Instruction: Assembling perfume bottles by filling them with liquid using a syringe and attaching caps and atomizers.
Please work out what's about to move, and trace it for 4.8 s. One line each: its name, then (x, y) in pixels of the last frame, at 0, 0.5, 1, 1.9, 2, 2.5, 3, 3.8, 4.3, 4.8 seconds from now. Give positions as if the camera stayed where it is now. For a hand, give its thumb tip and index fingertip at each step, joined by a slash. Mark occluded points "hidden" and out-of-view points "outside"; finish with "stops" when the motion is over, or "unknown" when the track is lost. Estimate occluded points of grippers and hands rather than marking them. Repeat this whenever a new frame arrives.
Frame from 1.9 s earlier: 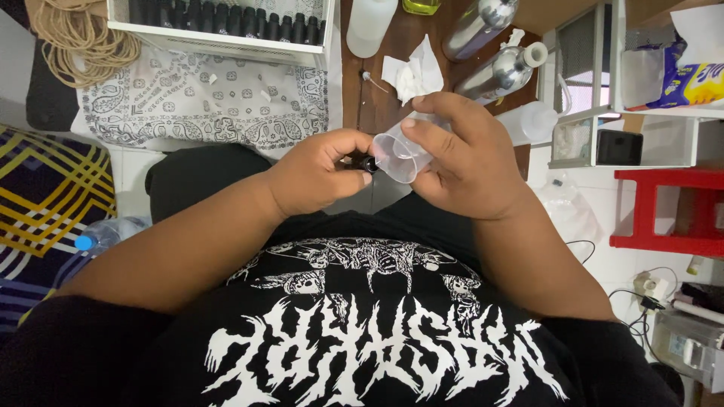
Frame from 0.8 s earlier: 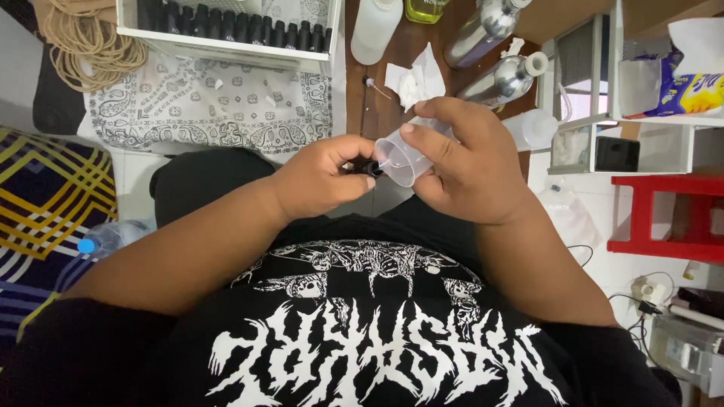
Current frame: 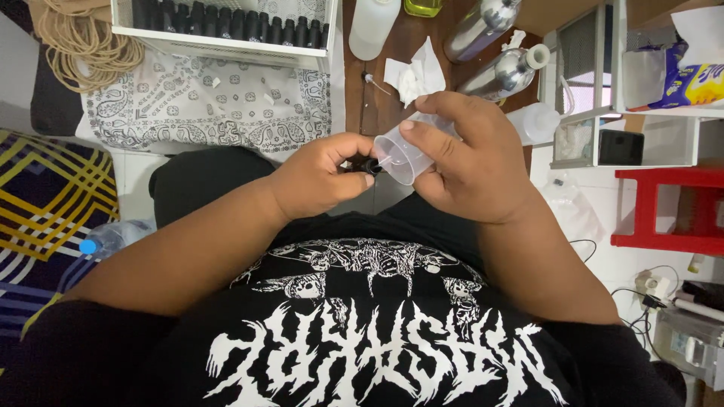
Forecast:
clear plastic measuring cup: (409, 148) (410, 147) (412, 146) (409, 151) (408, 150) (408, 139) (440, 153) (443, 174) (423, 142) (417, 133)
small black perfume bottle: (362, 165) (362, 164) (363, 163) (362, 166) (362, 165) (361, 164) (376, 170) (392, 188) (377, 166) (349, 134)
left hand: (370, 180)/(383, 159) (370, 179)/(385, 159) (369, 178)/(384, 158) (370, 181)/(385, 161) (369, 181)/(385, 160) (367, 178)/(380, 156) (380, 181)/(394, 161) (401, 198)/(413, 180) (387, 181)/(386, 159) (361, 144)/(354, 127)
right hand: (422, 149)/(406, 125) (420, 148)/(406, 124) (419, 149)/(408, 125) (420, 151)/(402, 130) (416, 150)/(401, 130) (405, 148)/(412, 114) (423, 167)/(466, 131) (450, 171)/(463, 163) (408, 158)/(431, 133) (404, 147)/(420, 127)

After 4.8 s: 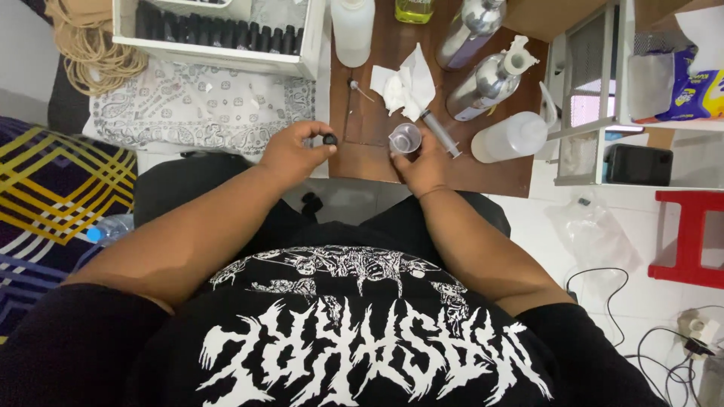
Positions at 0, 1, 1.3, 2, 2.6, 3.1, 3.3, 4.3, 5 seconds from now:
small black perfume bottle: (328, 140) (331, 119) (352, 107) (356, 115) stops
left hand: (336, 150)/(331, 133) (332, 126)/(331, 113) (353, 113)/(356, 100) (361, 122)/(362, 101) (230, 37)/(227, 34) (228, 47)/(223, 41) (225, 41)/(226, 46) (222, 3)/outside (228, 12)/(209, 0)
right hand: (391, 155)/(409, 135) (398, 147)/(418, 130) (400, 148)/(419, 131) (398, 148)/(418, 134) (401, 148)/(420, 136) (403, 150)/(425, 137) stops

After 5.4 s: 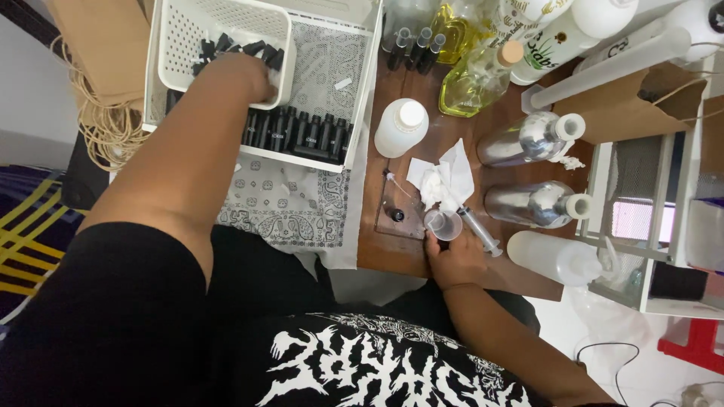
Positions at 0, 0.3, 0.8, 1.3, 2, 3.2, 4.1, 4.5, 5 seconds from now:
black atomizer spray cap: hidden hidden hidden hidden (208, 126) hidden outside outside (396, 400)
thin white dip tube: hidden hidden hidden hidden (219, 151) hidden outside (387, 388) (326, 345)
left hand: (271, 95)/(258, 82) (267, 100)/(250, 82) (268, 110)/(253, 83) (227, 26)/(227, 35) (204, 90)/(206, 112) (402, 305)/(404, 298) outside/(437, 400) (378, 382)/(395, 355) (313, 326)/(316, 329)
right hand: (430, 233)/(454, 217) (432, 234)/(454, 220) (432, 233)/(455, 219) (433, 232)/(455, 218) (426, 241)/(459, 214) (400, 322)/(393, 300) outside outside outside/(391, 402)

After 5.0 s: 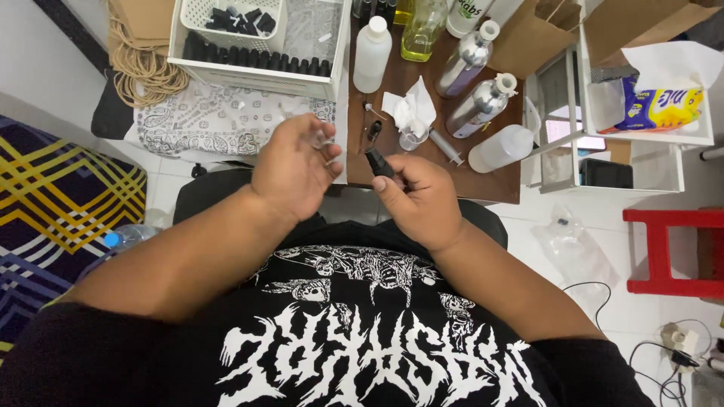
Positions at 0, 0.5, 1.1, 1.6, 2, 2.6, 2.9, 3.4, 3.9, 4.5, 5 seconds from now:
black atomizer spray cap: (379, 165) (357, 175) (336, 158) (337, 160) (338, 158) (339, 157) (337, 156) (341, 161) (337, 154) (347, 118) (361, 128)
thin white dip tube: (326, 142) (345, 157) (371, 177) (368, 179) (367, 178) (368, 176) (368, 176) (369, 179) (365, 168) (387, 131) (388, 126)
left hand: (315, 124)/(317, 126) (356, 177)/(367, 155) (328, 145)/(341, 149) (333, 149)/(344, 151) (334, 149)/(344, 150) (335, 147)/(344, 148) (344, 155)/(348, 152) (346, 158)/(352, 153) (344, 152)/(349, 150) (361, 118)/(368, 115) (378, 134)/(373, 112)
right hand: (377, 174)/(376, 172) (357, 189)/(359, 187) (377, 180)/(372, 176) (370, 181)/(366, 175) (370, 179)/(365, 174) (370, 180)/(367, 175) (371, 180)/(368, 175) (372, 180)/(367, 178) (369, 170)/(363, 170) (392, 133)/(386, 131) (390, 120)/(390, 128)

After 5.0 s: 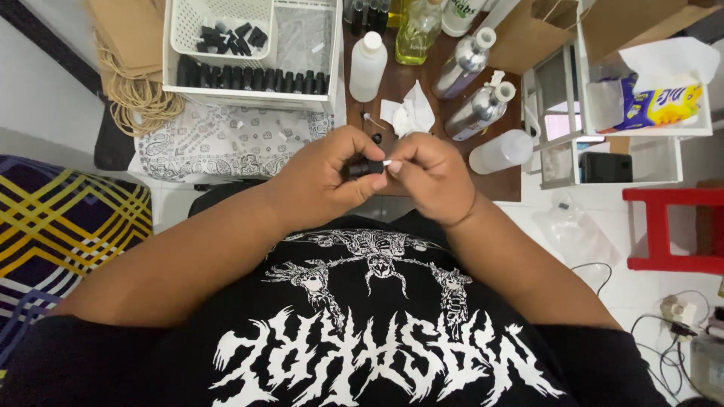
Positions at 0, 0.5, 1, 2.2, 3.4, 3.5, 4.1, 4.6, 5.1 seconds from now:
small black perfume bottle: (376, 139) (376, 139) (371, 141) (377, 157) (392, 201) (392, 201) (388, 200) (385, 209) (378, 206)
black atomizer spray cap: (364, 168) (315, 136) (294, 132) (340, 154) (376, 195) (375, 193) (368, 187) (363, 197) (361, 195)
thin white dip tube: (390, 163) (364, 133) (352, 130) hidden hidden hidden hidden hidden hidden
left hand: (382, 175)/(375, 151) (333, 142)/(328, 125) (310, 136)/(307, 122) (358, 165)/(353, 143) (389, 209)/(391, 187) (390, 207)/(391, 185) (380, 202)/(384, 181) (375, 209)/(377, 187) (371, 206)/(378, 186)
right hand: (392, 158)/(393, 165) (378, 136)/(385, 126) (363, 143)/(373, 123) (369, 166)/(362, 147) (376, 211)/(387, 192) (381, 210)/(386, 190) (385, 204)/(374, 180) (370, 221)/(368, 181) (367, 222)/(369, 193)

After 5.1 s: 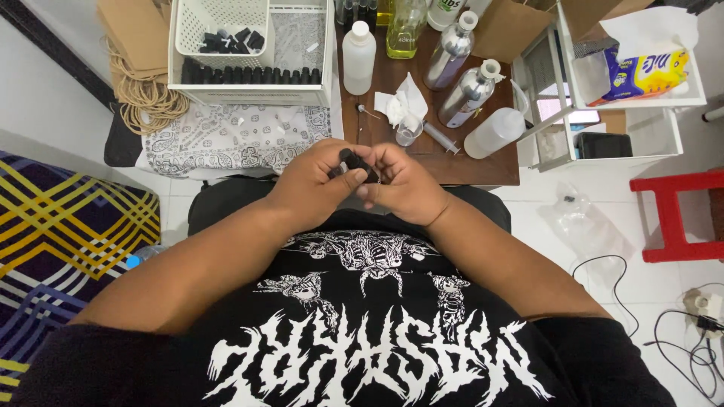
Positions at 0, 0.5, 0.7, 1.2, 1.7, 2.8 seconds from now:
small black perfume bottle: (371, 176) (366, 189) (368, 194) (397, 179) (386, 197) (387, 197)
black atomizer spray cap: (352, 161) (351, 159) (363, 171) (388, 166) hidden (379, 187)
left hand: (362, 170)/(368, 151) (361, 169)/(368, 156) (370, 183)/(379, 167) (350, 167)/(349, 146) (360, 225)/(354, 218) (359, 211)/(355, 204)
right hand: (360, 192)/(362, 165) (368, 175)/(363, 171) (381, 171)/(356, 169) (384, 149)/(385, 170) (366, 183)/(377, 195) (370, 175)/(375, 195)

